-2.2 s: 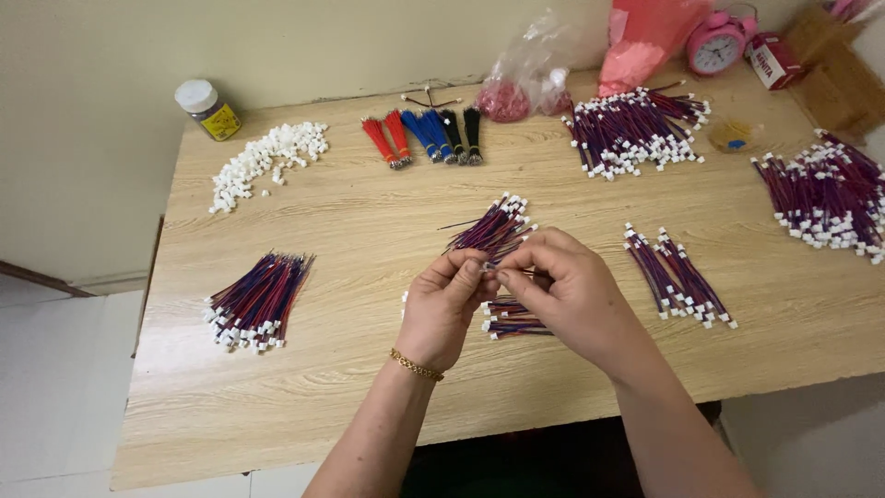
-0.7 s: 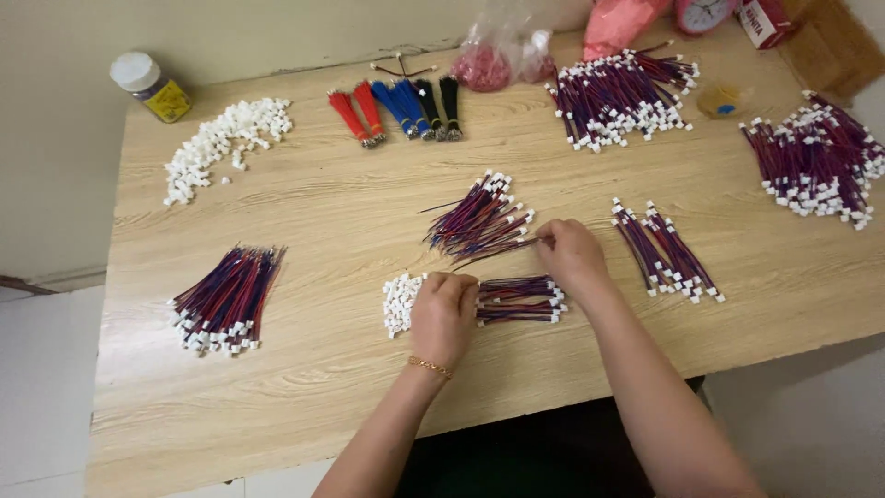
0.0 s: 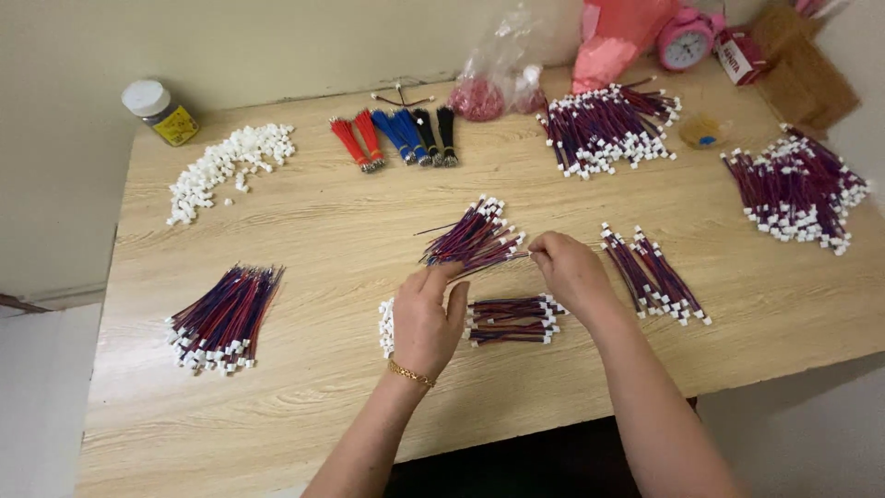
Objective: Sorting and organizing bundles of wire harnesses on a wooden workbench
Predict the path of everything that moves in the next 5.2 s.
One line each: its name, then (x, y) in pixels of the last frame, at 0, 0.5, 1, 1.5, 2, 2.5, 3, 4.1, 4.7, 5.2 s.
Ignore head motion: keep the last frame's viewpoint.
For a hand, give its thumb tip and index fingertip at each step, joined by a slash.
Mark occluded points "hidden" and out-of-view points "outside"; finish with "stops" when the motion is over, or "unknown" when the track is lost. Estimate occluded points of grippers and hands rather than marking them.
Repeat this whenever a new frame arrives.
red, blue and black wire harness: (489, 264) (505, 268) (516, 261) (497, 282) (517, 273) (499, 283) (505, 277) (486, 295) (504, 296) (501, 295)
left hand: (462, 285)/(464, 267) (514, 268)/(522, 265) (484, 279)/(484, 256) (513, 283)/(516, 287) (457, 285)/(462, 283) (493, 289)/(497, 284) (487, 275)/(489, 266) (463, 292)/(469, 289) (431, 308)/(427, 298) (447, 280)/(447, 269)
right hand: (536, 258)/(532, 252) (539, 271)/(535, 269) (578, 270)/(578, 257) (547, 290)/(539, 285) (584, 276)/(578, 259) (509, 287)/(501, 289) (501, 286)/(501, 288) (481, 300)/(479, 297) (490, 304)/(489, 306) (491, 298)/(488, 300)

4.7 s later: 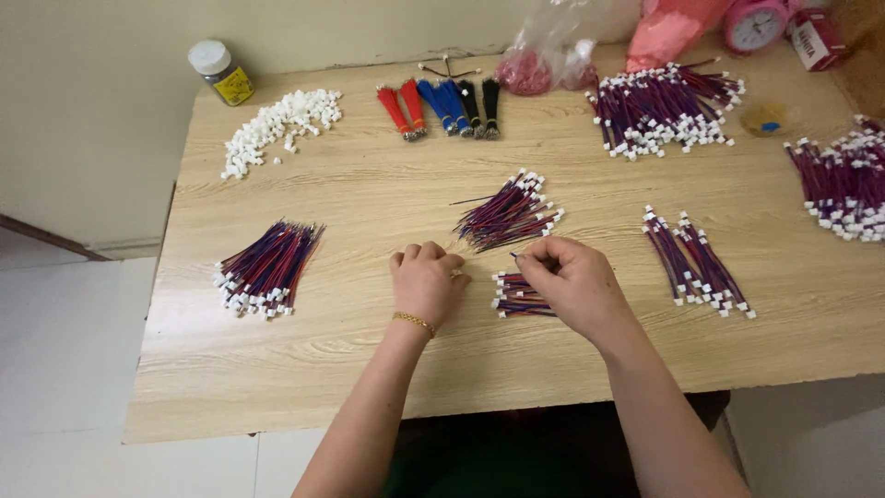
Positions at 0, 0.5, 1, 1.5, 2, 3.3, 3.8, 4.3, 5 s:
red, blue and black wire harness: (539, 264) (537, 260) (547, 256) (552, 261) (553, 262) (557, 268) (554, 260) (557, 256) (563, 251)
small white plastic connector: hidden (485, 249) (498, 242) (510, 251) (512, 254) (518, 260) (522, 255) (512, 242) (519, 242)
left hand: (463, 277)/(459, 267) (482, 246)/(483, 236) (489, 241)/(501, 229) (499, 250)/(510, 239) (500, 251)/(510, 243) (512, 261)/(518, 248) (520, 256)/(524, 243) (507, 241)/(514, 228) (509, 243)/(516, 230)
right hand: (524, 271)/(523, 273) (527, 262)/(522, 264) (536, 262)/(532, 264) (537, 266)/(535, 271) (537, 264)/(539, 269) (542, 269)/(545, 273) (536, 259)/(540, 268) (540, 266)/(530, 259) (549, 251)/(553, 257)

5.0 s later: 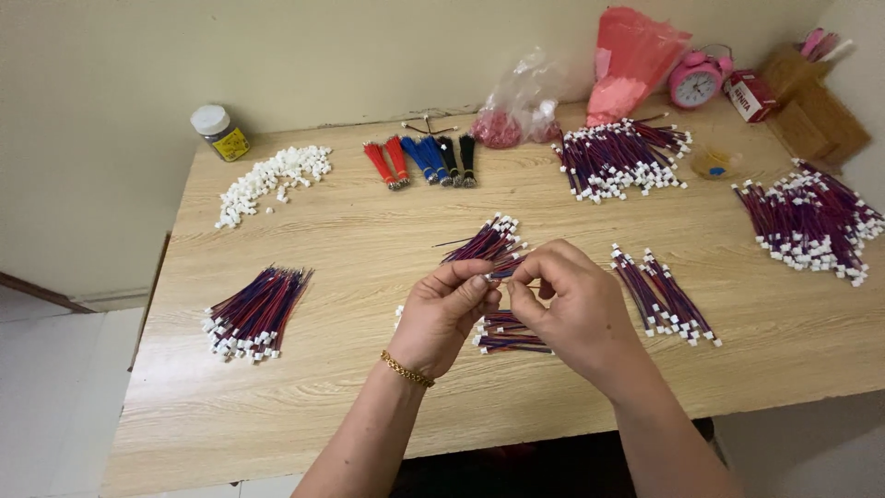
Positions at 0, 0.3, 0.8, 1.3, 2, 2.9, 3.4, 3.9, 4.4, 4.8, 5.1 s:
red, blue and black wire harness: (527, 285) (528, 284) (528, 285) (512, 296) (511, 308) hidden hidden hidden hidden hidden hidden
red, blue and black wire harness: hidden hidden hidden hidden (494, 277) (519, 272) (529, 268) (503, 283) (513, 282) (515, 284) (507, 279)
small white plastic connector: (489, 278) (490, 279) (490, 278) (490, 292) (479, 308) hidden hidden hidden hidden hidden hidden
left hand: (480, 280)/(487, 267) (484, 280)/(489, 268) (483, 280)/(489, 267) (485, 293)/(489, 283) (474, 323)/(478, 313) (498, 280)/(508, 273) (475, 282)/(482, 280) (490, 286)/(495, 279) (481, 279)/(486, 275) (481, 276)/(487, 275) (471, 278)/(477, 277)
right hand: (512, 284)/(515, 290) (518, 281)/(520, 287) (512, 276)/(515, 283) (498, 290)/(505, 293) (517, 283)/(518, 272) (554, 271)/(556, 234) (570, 260)/(571, 245) (505, 287)/(502, 292) (513, 291)/(506, 297) (503, 282)/(500, 290) (497, 277)/(492, 270)

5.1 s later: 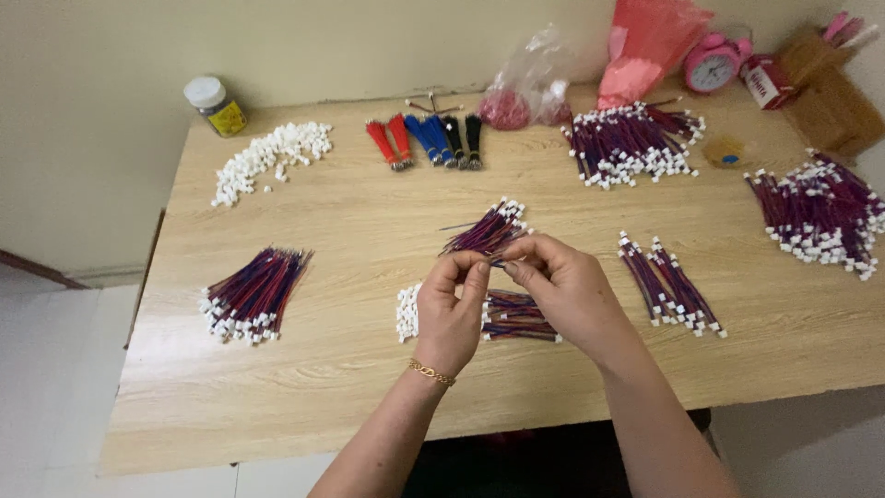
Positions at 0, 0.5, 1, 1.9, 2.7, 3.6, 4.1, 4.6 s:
red, blue and black wire harness: (517, 264) (507, 273) (515, 274) (530, 285) (531, 286) (525, 275) stops
left hand: (480, 262)/(486, 261) (425, 273)/(423, 267) (440, 288)/(436, 285) (481, 276)/(487, 266) (491, 278)/(497, 269) (483, 269)/(488, 260) (492, 276)/(498, 265) (477, 269)/(483, 261)
right hand: (507, 262)/(502, 255) (491, 277)/(492, 277) (498, 282)/(498, 284) (512, 287)/(514, 292) (510, 286)/(512, 290) (509, 275)/(506, 276) (504, 283)/(506, 288) (499, 278)/(494, 272)

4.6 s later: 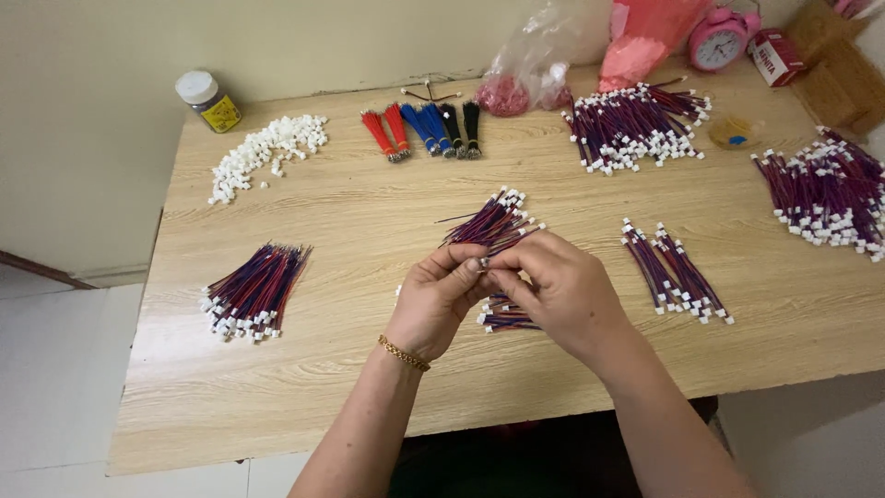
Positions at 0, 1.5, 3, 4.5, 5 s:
small white plastic connector: (484, 263) (492, 263) (476, 282) hidden hidden
left hand: (476, 263)/(481, 255) (482, 264)/(486, 252) (476, 288)/(478, 275) (534, 351)/(550, 267) (550, 396)/(590, 415)
right hand: (496, 273)/(492, 268) (509, 263)/(510, 268) (535, 253)/(532, 244) (512, 422)/(467, 337) (483, 468)/(486, 430)

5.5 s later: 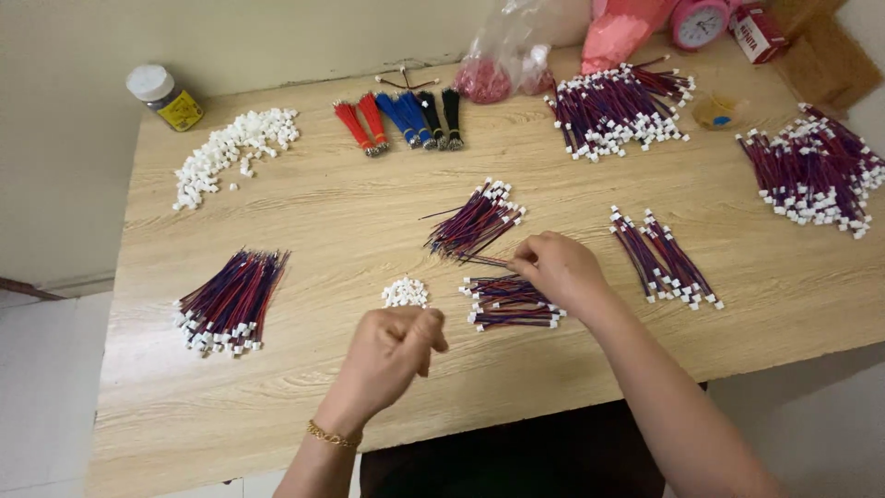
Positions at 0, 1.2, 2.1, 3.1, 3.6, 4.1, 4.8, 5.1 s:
red, blue and black wire harness: (487, 260) (493, 267) (493, 267) (527, 257) (546, 278) (536, 272) (510, 280) (509, 279)
left hand: (436, 311)/(427, 375) (474, 318)/(482, 294) (576, 419)/(590, 411) (491, 286)/(490, 243) (509, 292)/(520, 285) (475, 287)/(477, 303) (468, 264)/(476, 253) (481, 275)/(485, 276)
right hand: (509, 263)/(519, 263) (505, 267)/(505, 238) (530, 400)/(487, 359) (542, 266)/(544, 258) (584, 263)/(577, 251) (599, 256)/(598, 243) (509, 276)/(505, 282) (507, 278)/(505, 285)

